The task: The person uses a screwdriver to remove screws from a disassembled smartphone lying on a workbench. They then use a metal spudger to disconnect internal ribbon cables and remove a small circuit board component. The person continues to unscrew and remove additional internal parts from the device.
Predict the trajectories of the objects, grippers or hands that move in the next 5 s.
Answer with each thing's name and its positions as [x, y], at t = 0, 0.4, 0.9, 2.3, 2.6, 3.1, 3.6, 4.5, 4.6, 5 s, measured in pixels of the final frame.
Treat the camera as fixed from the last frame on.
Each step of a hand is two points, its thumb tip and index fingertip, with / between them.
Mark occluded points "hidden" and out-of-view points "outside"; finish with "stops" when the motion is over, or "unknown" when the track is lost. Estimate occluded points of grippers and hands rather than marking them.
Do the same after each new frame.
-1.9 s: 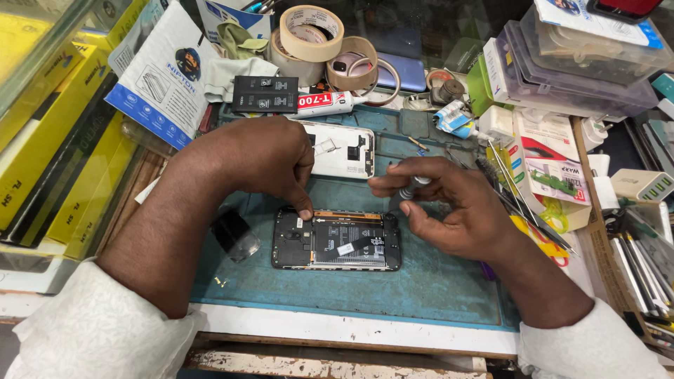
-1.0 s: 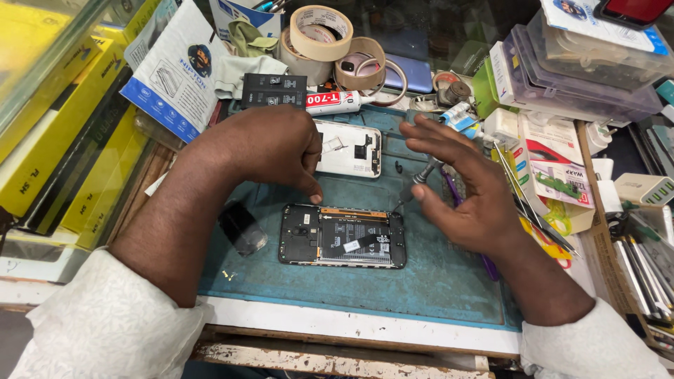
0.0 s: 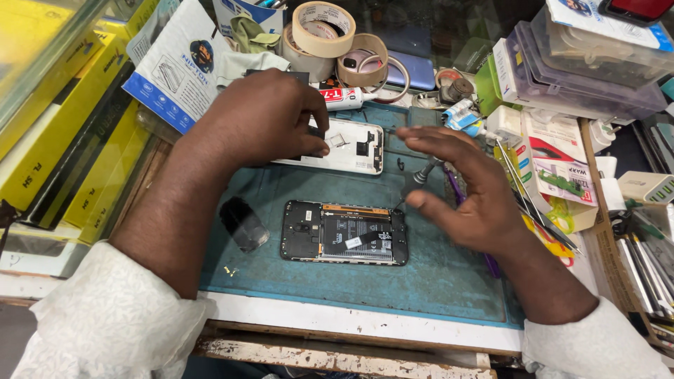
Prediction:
grey precision screwdriver: [417, 180] [417, 176] [420, 174] [434, 149] [445, 109] [420, 111] [460, 157] [432, 186] [433, 184] [429, 181]
left hand: [315, 155]/[312, 133] [322, 154]/[319, 119] [320, 161]/[324, 129] [317, 159]/[322, 129] [321, 150]/[323, 116] [319, 151]/[320, 122] [323, 179]/[310, 153] [318, 199]/[301, 173] [320, 203]/[299, 175] [314, 204]/[300, 178]
right hand: [411, 198]/[410, 144] [409, 197]/[411, 135] [416, 194]/[418, 120] [424, 162]/[441, 104] [439, 117]/[446, 99] [416, 108]/[417, 103] [447, 171]/[469, 113] [414, 210]/[420, 162] [417, 203]/[418, 160] [424, 194]/[413, 142]

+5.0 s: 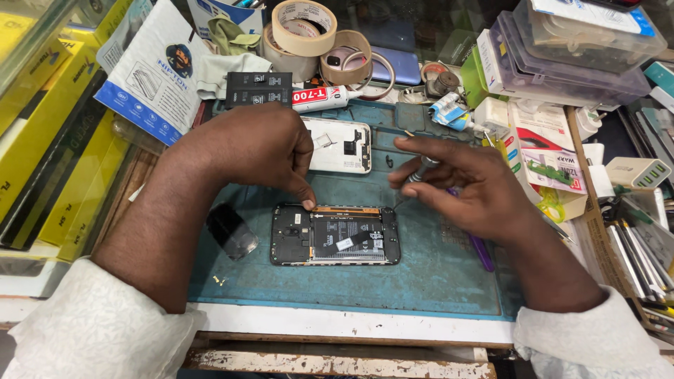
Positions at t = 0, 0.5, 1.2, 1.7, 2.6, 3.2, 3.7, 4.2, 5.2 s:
grey precision screwdriver: [415, 179] [418, 179] [416, 171] [413, 168] [408, 164] [405, 170] [404, 172] [403, 164] [414, 176]
left hand: [302, 208]/[286, 183] [305, 206]/[288, 182] [333, 269]/[314, 208] [337, 269]/[331, 205] [337, 234]/[318, 197] [332, 205]/[312, 184] [333, 202]/[317, 180] [330, 193]/[315, 175] [334, 163]/[336, 152]
right hand: [410, 192]/[397, 141] [412, 194]/[393, 141] [415, 187]/[399, 134] [395, 188]/[390, 131] [409, 172]/[398, 125] [430, 173]/[394, 130] [419, 178]/[397, 134] [398, 183]/[396, 115] [399, 191]/[404, 135]

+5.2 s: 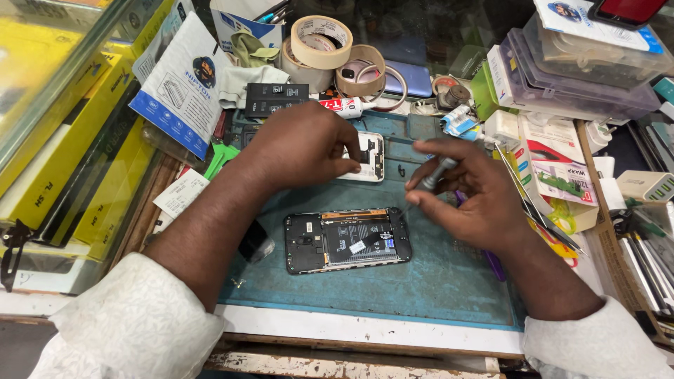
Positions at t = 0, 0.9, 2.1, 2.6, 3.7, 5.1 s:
grey precision screwdriver: [428, 184] [420, 201] [413, 198] [415, 199] [418, 190] [424, 192]
right hand: [413, 199]/[419, 145] [403, 225]/[406, 179] [425, 208]/[396, 166] [440, 202]/[396, 165] [422, 206]/[403, 154] [410, 213]/[407, 165]

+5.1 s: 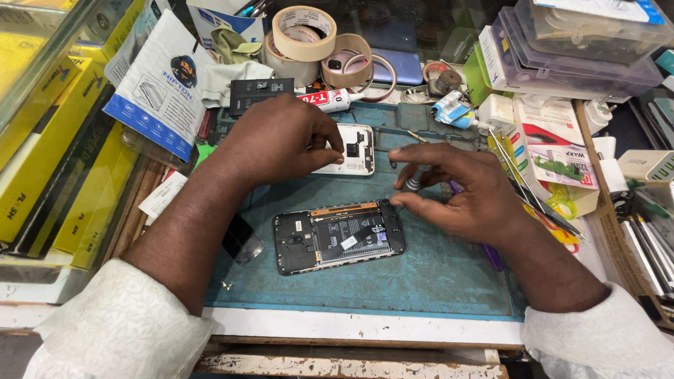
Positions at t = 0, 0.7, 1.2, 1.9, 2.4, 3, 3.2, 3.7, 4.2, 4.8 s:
grey precision screwdriver: [412, 184] [411, 191] [411, 183] [408, 184] [410, 185] [408, 185] [410, 184] [413, 182] [424, 158] [417, 190]
left hand: [334, 163]/[334, 153] [331, 163]/[332, 151] [332, 162]/[335, 150] [346, 143]/[345, 137] [339, 146]/[340, 140] [338, 148]/[340, 143] [337, 151]/[340, 143] [341, 161]/[344, 149] [375, 203]/[375, 191] [335, 161]/[341, 154]
right hand: [399, 206]/[393, 157] [405, 212]/[386, 173] [410, 201]/[385, 162] [402, 212]/[385, 150] [414, 199]/[389, 159] [416, 197]/[386, 158] [406, 206]/[389, 149] [416, 201]/[391, 141] [418, 174]/[426, 115] [406, 206]/[392, 159]

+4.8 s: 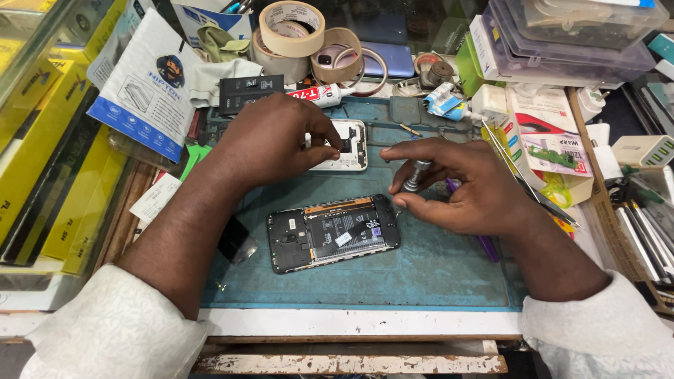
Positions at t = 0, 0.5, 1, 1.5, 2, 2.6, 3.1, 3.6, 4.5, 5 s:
left hand: [329, 157]/[335, 149] [329, 156]/[336, 148] [329, 158]/[335, 150] [329, 160]/[334, 149] [329, 159]/[334, 150] [327, 159]/[336, 151] [323, 158]/[333, 149] [334, 137]/[333, 133] [333, 151]/[334, 138] [331, 152]/[334, 141]
right hand: [401, 201]/[385, 154] [398, 204]/[385, 159] [396, 225]/[395, 170] [386, 218]/[412, 178] [390, 224]/[393, 174] [393, 214]/[389, 169] [409, 221]/[376, 185] [405, 203]/[373, 156] [425, 197]/[377, 157] [414, 196]/[383, 154]

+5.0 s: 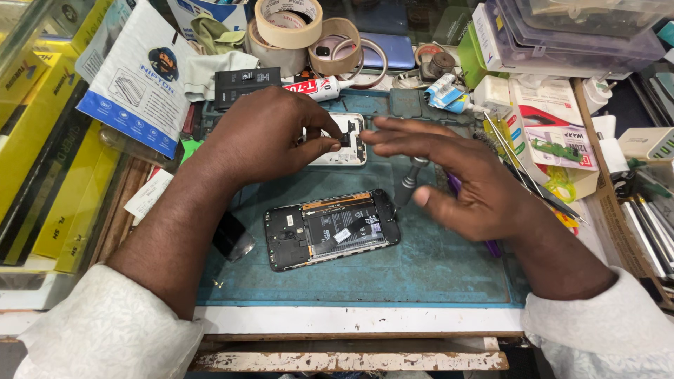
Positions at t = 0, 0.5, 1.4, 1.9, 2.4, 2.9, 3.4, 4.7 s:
grey precision screwdriver: [408, 182] [414, 165] [411, 172] [423, 147] [405, 196] [402, 200] [401, 200] [399, 209]
left hand: [330, 149]/[333, 138] [339, 161]/[341, 146] [349, 186]/[354, 164] [367, 197]/[366, 186] [329, 150]/[340, 145] [328, 150]/[337, 143] [327, 151]/[336, 144] [331, 143]/[336, 133]
right hand: [414, 195]/[383, 151] [412, 188]/[395, 113] [409, 194]/[389, 131] [411, 166]/[421, 97] [398, 222]/[375, 167] [396, 227]/[376, 180] [396, 226]/[376, 177] [409, 223]/[375, 188]

